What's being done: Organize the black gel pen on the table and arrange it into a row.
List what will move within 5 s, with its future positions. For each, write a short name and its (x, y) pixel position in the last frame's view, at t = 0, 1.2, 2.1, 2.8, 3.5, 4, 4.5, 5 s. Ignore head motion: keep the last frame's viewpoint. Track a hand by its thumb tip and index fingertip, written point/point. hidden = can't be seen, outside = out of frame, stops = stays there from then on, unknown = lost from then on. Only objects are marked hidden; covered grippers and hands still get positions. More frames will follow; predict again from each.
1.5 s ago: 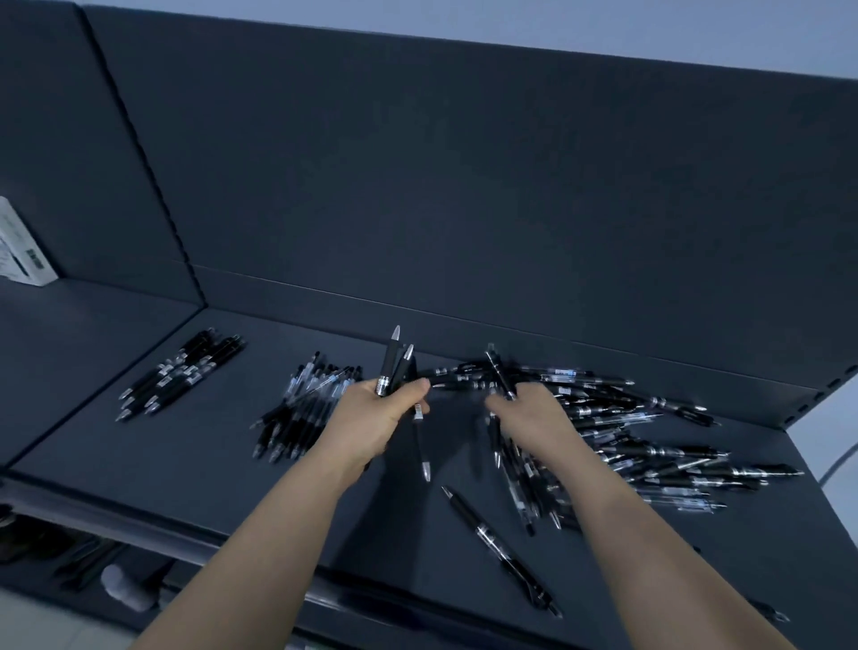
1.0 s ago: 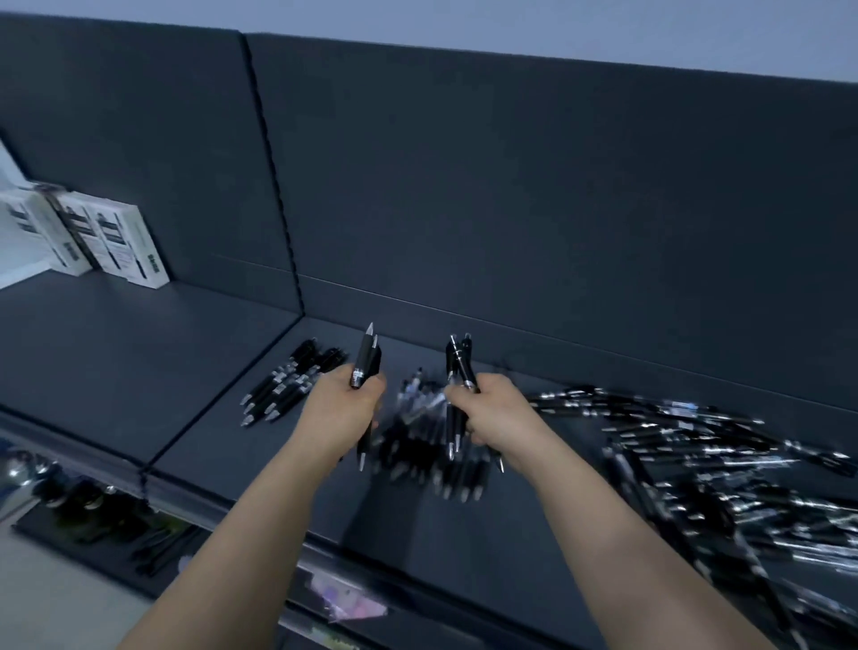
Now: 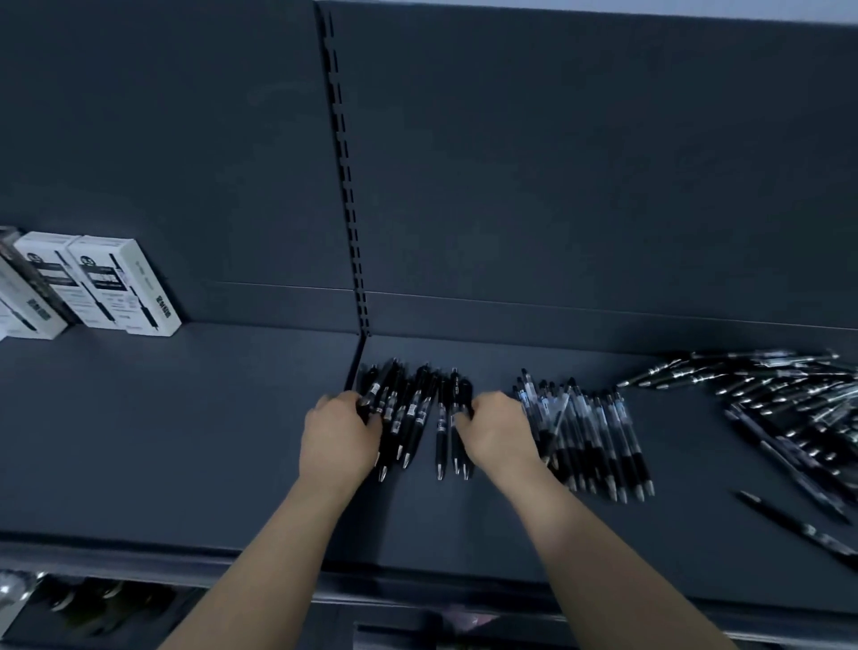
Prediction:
black gel pen: hidden hidden (430, 405) (398, 394) (483, 436) hidden hidden hidden
left hand: (370, 410)/(364, 414) (374, 425)/(359, 435) (362, 412)/(344, 415) (385, 403)/(396, 393) (385, 403)/(364, 416) (383, 403)/(364, 413) (554, 406)/(534, 378) (825, 507)/(802, 459)
right hand: (466, 413)/(480, 427) (456, 413)/(468, 435) (431, 408)/(439, 407) (422, 374)/(422, 368) (486, 399)/(486, 410) (470, 408)/(478, 419) (595, 421)/(588, 401) outside/(849, 456)

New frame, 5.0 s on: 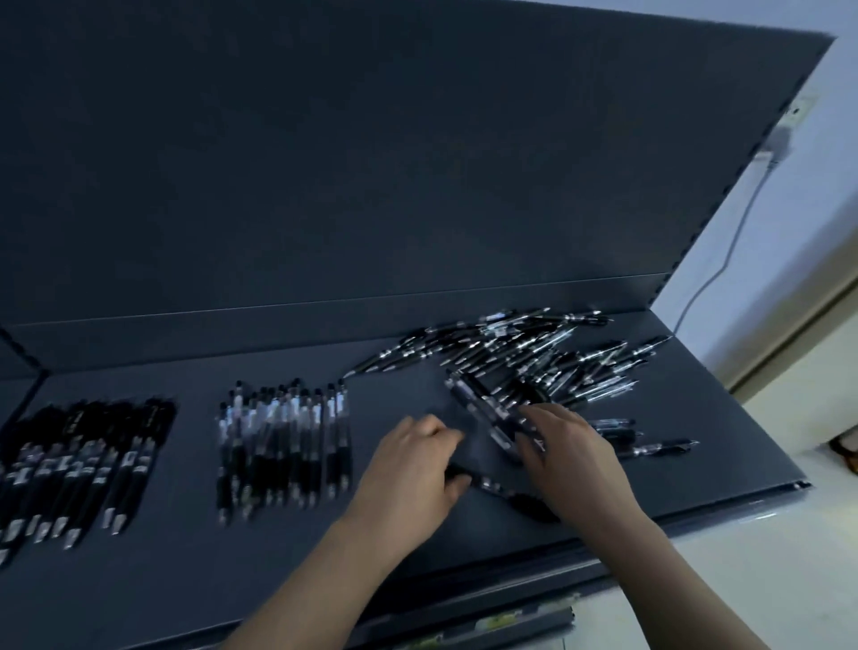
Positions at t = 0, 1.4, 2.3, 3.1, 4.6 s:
black gel pen: (493, 488) (383, 344) hidden hidden hidden
bunch of black gel pens: hidden hidden (400, 381) (230, 383) (18, 471)
bunch of black gel pens: hidden (515, 360) (459, 352) (332, 363) (123, 450)
left hand: (477, 463)/(470, 419) (383, 359)/(381, 364) (411, 382)/(407, 405) (245, 384)/(239, 415) (21, 463)/outside
right hand: (519, 425)/(514, 405) (514, 378)/(529, 389) (449, 374)/(475, 384) (332, 388)/(343, 393) (121, 469)/(148, 455)

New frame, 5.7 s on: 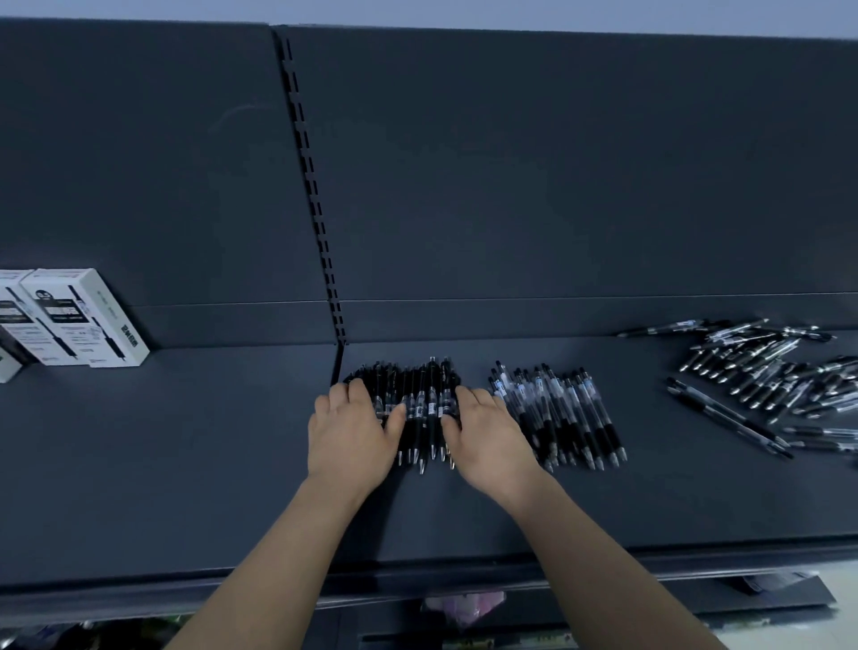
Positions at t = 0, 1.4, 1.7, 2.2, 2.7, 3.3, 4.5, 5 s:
bunch of clear-barrel gel pens: hidden (739, 447) (704, 409) (719, 332) (725, 329) (687, 302) (799, 376) (819, 390)
bunch of clear-barrel gel pens: hidden (747, 411) (718, 400) (854, 337) (813, 336) (816, 329) outside outside
left hand: (398, 398)/(358, 380) (733, 437)/(721, 420) (692, 405)/(691, 404) (719, 337)/(710, 351) (730, 338)/(716, 342) (696, 288)/(695, 310) (806, 380)/(790, 396) (842, 422)/(814, 411)
right hand: (446, 409)/(459, 381) (779, 416)/(787, 428) (745, 416)/(734, 411) (827, 359)/(854, 371) (782, 345)/(803, 361) (792, 337)/(816, 353) outside outside

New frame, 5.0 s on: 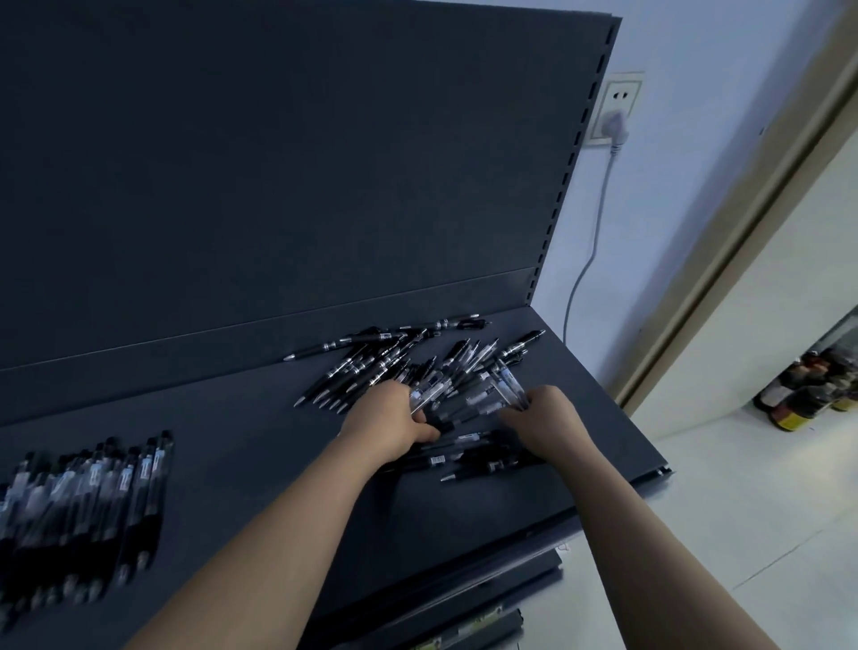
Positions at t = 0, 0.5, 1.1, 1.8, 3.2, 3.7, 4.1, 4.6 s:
bunch of clear-barrel gel pens: (420, 399) (359, 399) (286, 436) (95, 459) (25, 518) hidden hidden hidden
bunch of clear-barrel gel pens: (512, 391) (471, 377) (451, 376) (256, 428) (146, 488) hidden hidden hidden
left hand: (439, 430)/(415, 424) (368, 406)/(369, 431) (304, 435)/(298, 448) (130, 456)/(127, 475) (56, 502)/outside (84, 506)/(24, 481) (69, 510)/(9, 486) (134, 468)/(127, 439)
right hand: (505, 411)/(534, 418) (467, 397)/(474, 411) (452, 402)/(463, 414) (254, 446)/(249, 473) (124, 502)/(165, 506) (126, 500)/(188, 463) (122, 503)/(186, 451) (195, 473)/(235, 437)

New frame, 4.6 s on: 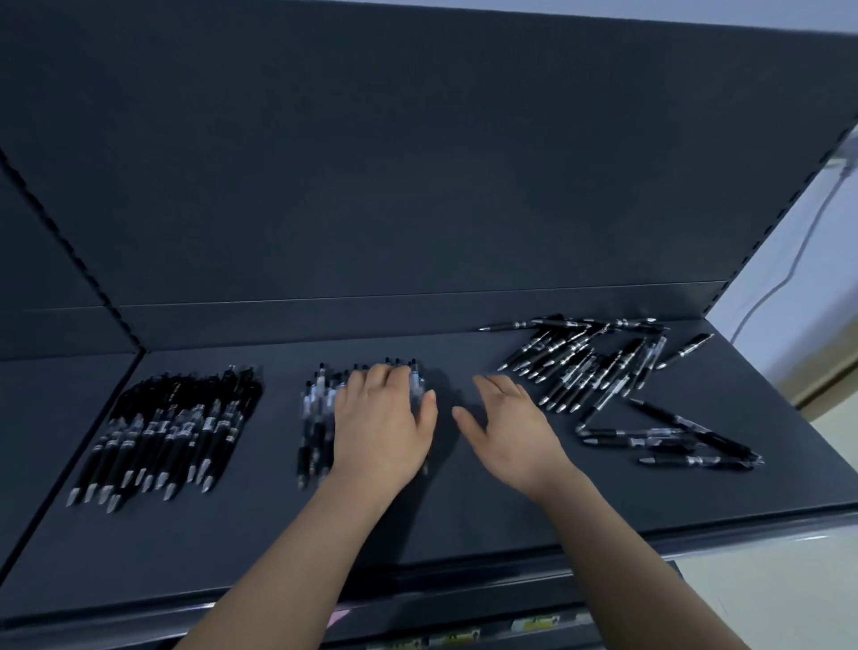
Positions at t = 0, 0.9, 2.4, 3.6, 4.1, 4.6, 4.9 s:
bunch of black gel pens: hidden (640, 422) (622, 363) (555, 360) (289, 392) (148, 412) (163, 427)
bunch of black gel pens: hidden (697, 409) (721, 372) (624, 378) (366, 405) (207, 425) (211, 427)
left hand: (429, 387)/(407, 366) (641, 422)/(626, 406) (627, 371)/(627, 389) (558, 373)/(565, 390) (288, 399)/(280, 431) (148, 411)/(126, 440) (173, 409)/(144, 404)
right hand: (458, 403)/(474, 383) (730, 420)/(735, 420) (705, 357)/(715, 366) (606, 370)/(629, 381) (350, 403)/(368, 411) (197, 414)/(218, 423) (200, 409)/(238, 390)

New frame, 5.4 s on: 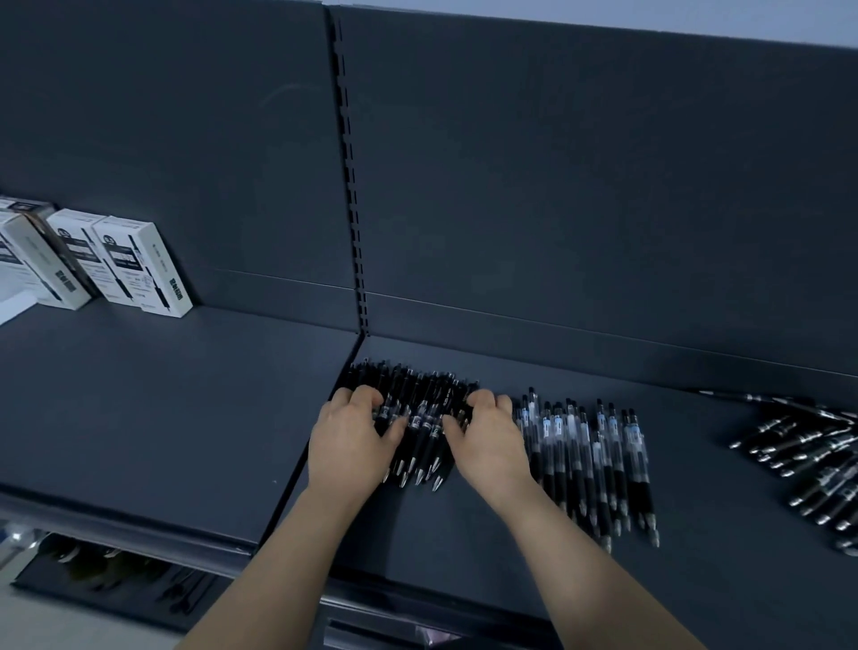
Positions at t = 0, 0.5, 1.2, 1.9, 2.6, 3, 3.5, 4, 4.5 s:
left hand: (402, 410)/(380, 395) (440, 418)/(429, 406) (789, 476)/(765, 455) outside outside outside outside outside outside
right hand: (446, 412)/(469, 399) (486, 415)/(501, 392) (850, 487)/(842, 455) outside outside outside outside outside outside

